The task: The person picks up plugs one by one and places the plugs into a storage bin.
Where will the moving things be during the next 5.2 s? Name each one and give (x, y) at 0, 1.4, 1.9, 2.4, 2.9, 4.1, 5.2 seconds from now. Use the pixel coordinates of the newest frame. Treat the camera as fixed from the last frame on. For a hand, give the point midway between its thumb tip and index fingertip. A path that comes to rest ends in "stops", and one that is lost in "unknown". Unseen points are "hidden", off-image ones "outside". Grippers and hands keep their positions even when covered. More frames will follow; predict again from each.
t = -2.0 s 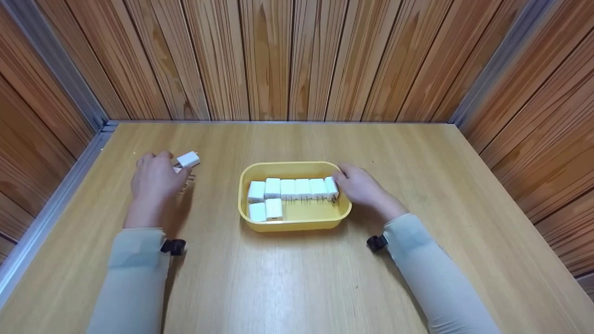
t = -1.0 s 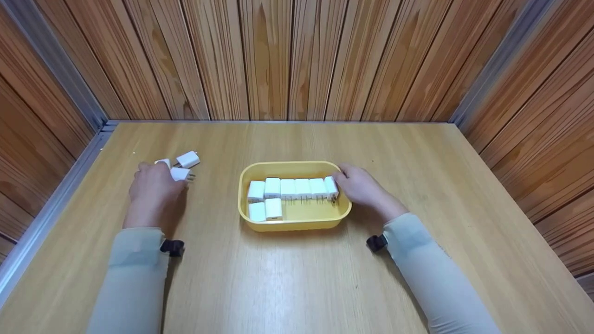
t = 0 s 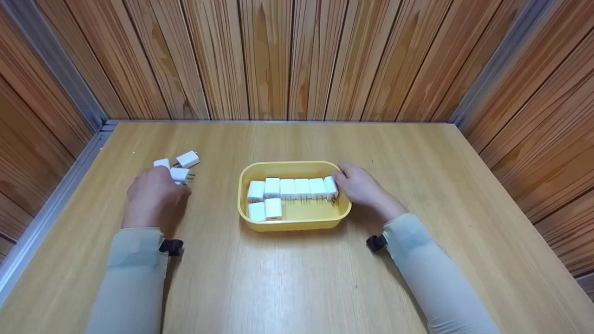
white plug adapter: hidden (193, 186) (200, 172) (223, 159) (247, 164) (286, 189) (295, 203)
left hand: (186, 192) (199, 197) (208, 179) (231, 167) (254, 171) (292, 197) (298, 209)

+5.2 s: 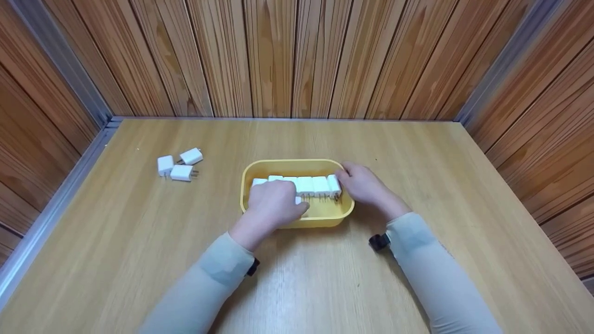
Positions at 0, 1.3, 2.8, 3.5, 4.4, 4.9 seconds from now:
left hand: (301, 206) (305, 207) (302, 207) (276, 172) (213, 146) (181, 147)

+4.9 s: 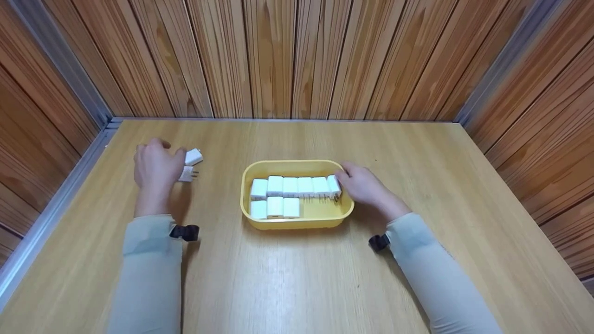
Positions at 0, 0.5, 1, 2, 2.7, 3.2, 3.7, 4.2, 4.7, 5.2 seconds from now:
white plug adapter: (186, 173) (186, 173) (186, 172) (195, 174) (199, 177) (199, 177) (200, 175) (205, 172) (214, 167) (223, 157)
left hand: (181, 147) (180, 157) (192, 171) (201, 178) (208, 183) (209, 183) (211, 182) (214, 179) (223, 173) (231, 161)

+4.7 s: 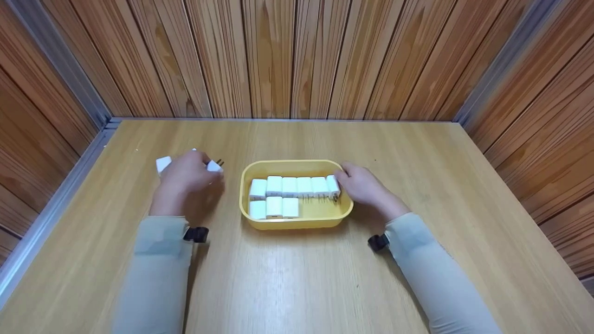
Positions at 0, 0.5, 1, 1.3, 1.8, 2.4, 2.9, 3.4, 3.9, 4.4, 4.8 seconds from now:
white plug adapter: (213, 167) (222, 157) (248, 155) (263, 158) (278, 168) (291, 178) (299, 188) (302, 191) (306, 194) (309, 196) (310, 198)
left hand: (222, 174) (230, 162) (256, 159) (271, 165) (287, 167) (300, 180) (307, 192) (309, 197) (312, 200) (315, 202) (316, 206)

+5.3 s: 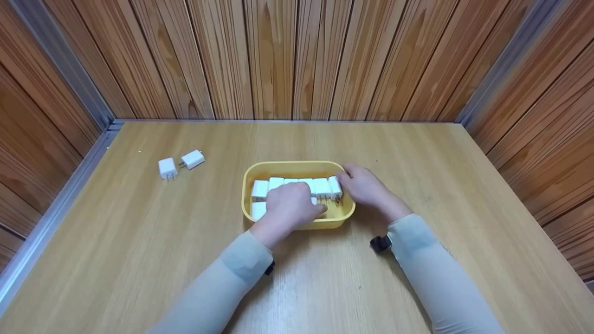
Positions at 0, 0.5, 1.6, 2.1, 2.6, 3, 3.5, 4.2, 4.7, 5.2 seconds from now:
left hand: (320, 209) (322, 210) (320, 213) (319, 205) (309, 187) (286, 163) (251, 144) (199, 141) (181, 154) (188, 171)

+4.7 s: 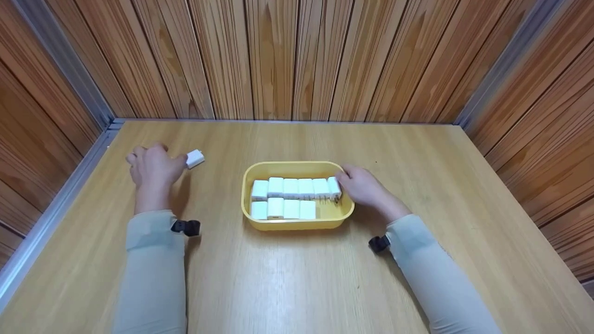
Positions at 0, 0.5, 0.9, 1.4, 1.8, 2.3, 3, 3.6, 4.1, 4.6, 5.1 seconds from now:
white plug adapter: hidden (171, 162) (171, 162) (172, 163) (173, 165) (173, 167) (173, 159) (198, 147) (226, 146) (251, 151) (275, 158)
left hand: (181, 154) (188, 171) (187, 174) (183, 173) (181, 174) (177, 173) (180, 166) (204, 150) (230, 147) (256, 151) (278, 159)

